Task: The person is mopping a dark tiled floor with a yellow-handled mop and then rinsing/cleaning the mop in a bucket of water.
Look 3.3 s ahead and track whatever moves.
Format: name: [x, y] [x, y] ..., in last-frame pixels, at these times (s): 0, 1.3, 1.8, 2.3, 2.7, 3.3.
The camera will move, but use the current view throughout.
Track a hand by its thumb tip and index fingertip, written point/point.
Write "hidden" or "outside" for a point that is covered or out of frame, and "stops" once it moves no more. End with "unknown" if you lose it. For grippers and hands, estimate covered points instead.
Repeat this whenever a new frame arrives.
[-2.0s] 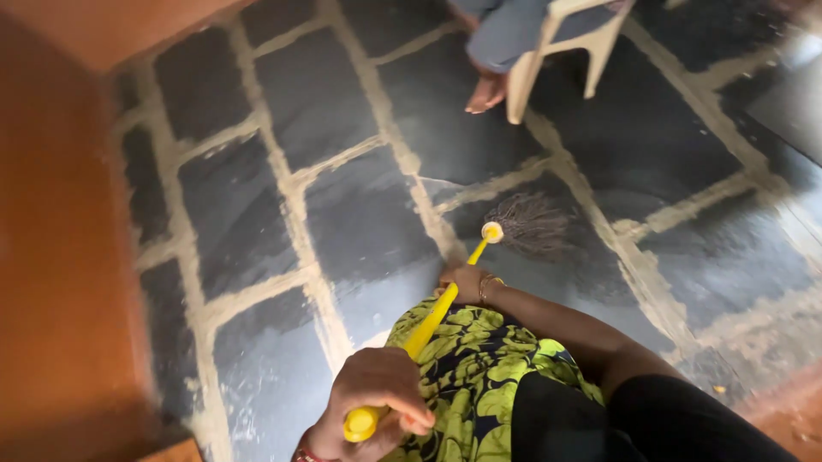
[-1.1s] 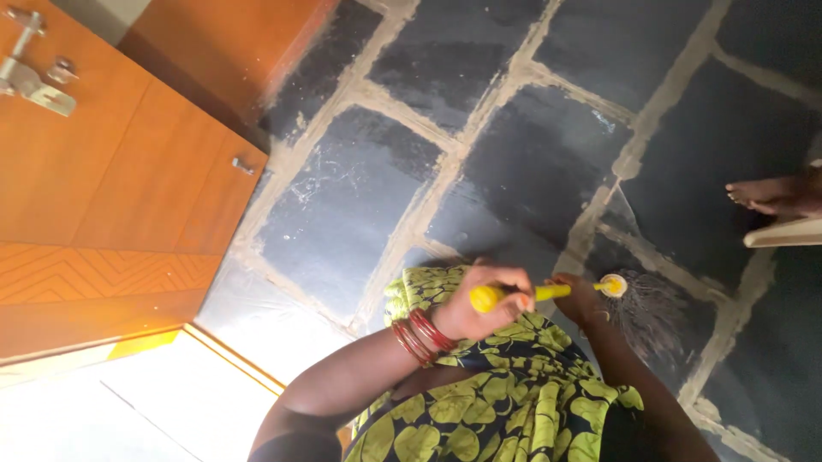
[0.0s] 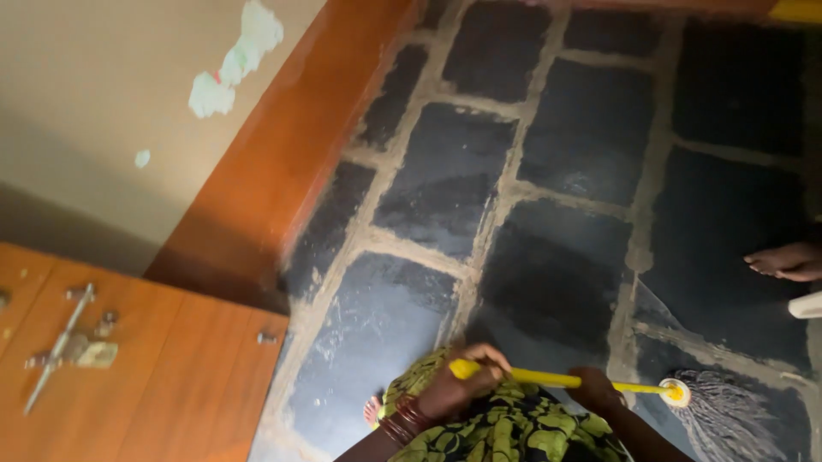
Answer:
yellow-handled string mop: [568, 381] [369, 341] [378, 393] outside outside outside
right hand: [563, 385]/[568, 387] [361, 340]/[367, 334] [371, 396]/[374, 387] outside outside outside

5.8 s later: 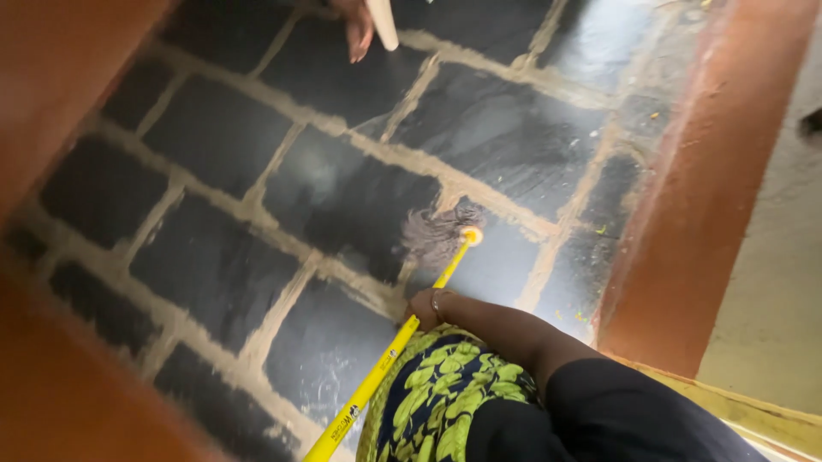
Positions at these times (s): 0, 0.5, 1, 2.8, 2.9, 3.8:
yellow-handled string mop: [410, 327] [421, 320] [422, 319] outside outside [411, 408]
right hand: [417, 332]/[411, 327] [427, 326]/[419, 311] [430, 328]/[425, 315] outside outside [445, 366]/[445, 361]

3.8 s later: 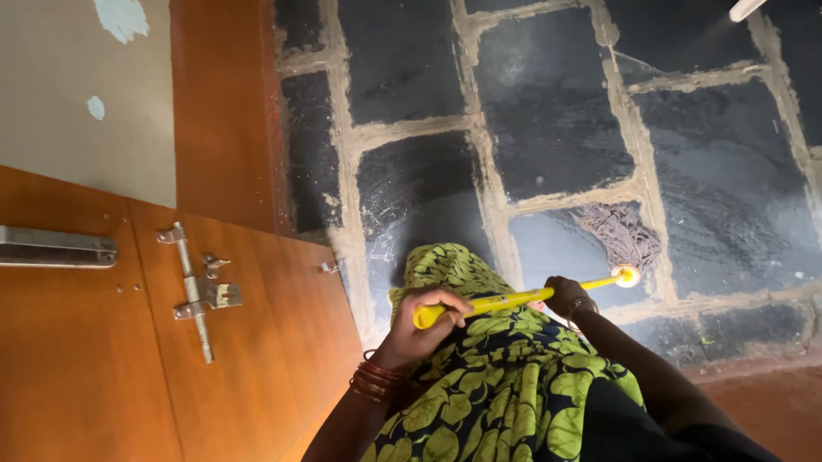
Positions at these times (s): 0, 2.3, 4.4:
yellow-handled string mop: [539, 295] [550, 330] [525, 350]
left hand: [455, 317]/[464, 312] [407, 396]/[411, 373] unknown
right hand: [543, 294]/[546, 292] [521, 321]/[523, 305] [533, 363]/[528, 345]

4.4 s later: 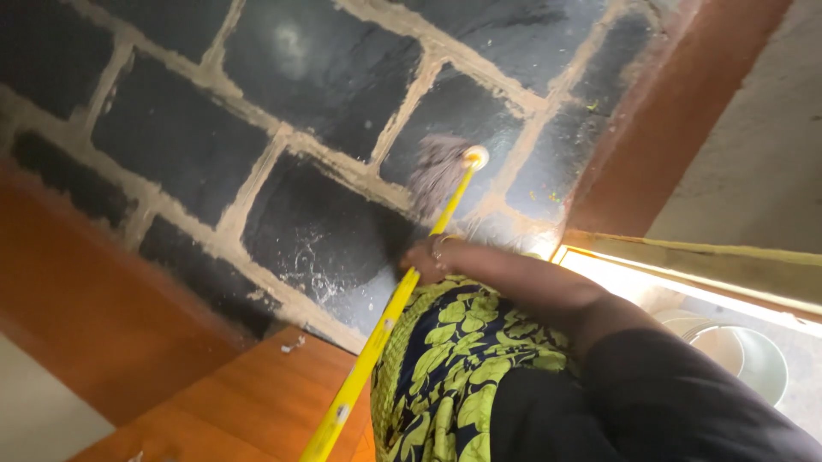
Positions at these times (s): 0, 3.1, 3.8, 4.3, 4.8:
yellow-handled string mop: [408, 281] [478, 267] [494, 261] [469, 278] [410, 306]
right hand: [420, 285]/[411, 274] [483, 266]/[482, 252] [490, 246]/[490, 242] [477, 252]/[477, 242] [427, 286]/[431, 273]

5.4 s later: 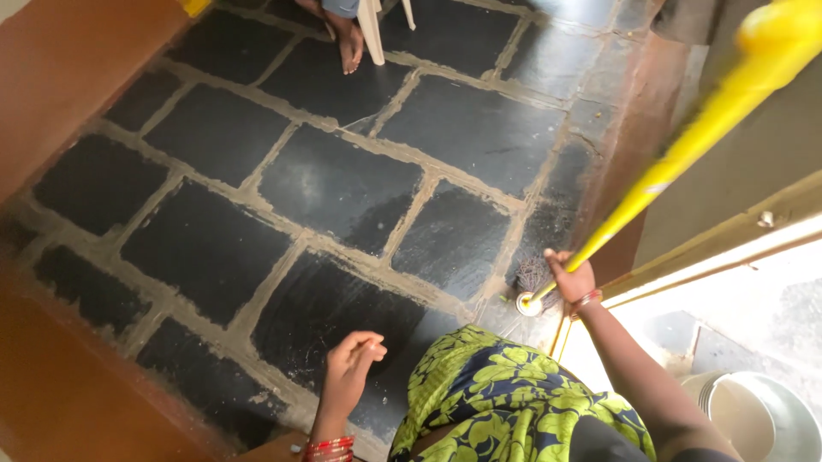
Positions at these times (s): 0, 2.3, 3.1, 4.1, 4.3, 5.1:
yellow-handled string mop: [584, 253] outside outside outside outside outside
left hand: [376, 345]/[382, 340] [666, 398]/[665, 392] outside unknown
right hand: [544, 254]/[551, 270] outside outside outside outside outside

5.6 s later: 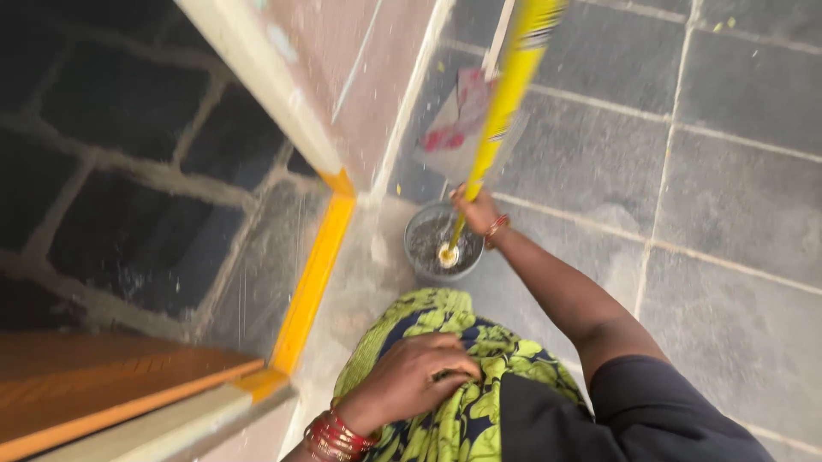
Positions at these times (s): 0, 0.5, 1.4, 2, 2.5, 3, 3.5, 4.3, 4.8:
yellow-handled string mop: [475, 180] [472, 131] [438, 189] [397, 284] [496, 250] [407, 300] [401, 306] [394, 321] [395, 310]
left hand: [463, 377]/[478, 371] [511, 336]/[526, 325] [393, 300]/[396, 296] [460, 281]/[454, 278] [548, 260]/[522, 257] [407, 322]/[391, 312] [397, 316]/[385, 317] [367, 414]/[358, 393] unknown
right hand: [455, 194]/[457, 197] [445, 147]/[459, 164] [428, 202]/[440, 212] [356, 326]/[354, 301] [521, 268]/[533, 264] [570, 346]/[577, 343] [560, 359]/[566, 363] [496, 292]/[498, 293] [420, 249]/[419, 266]

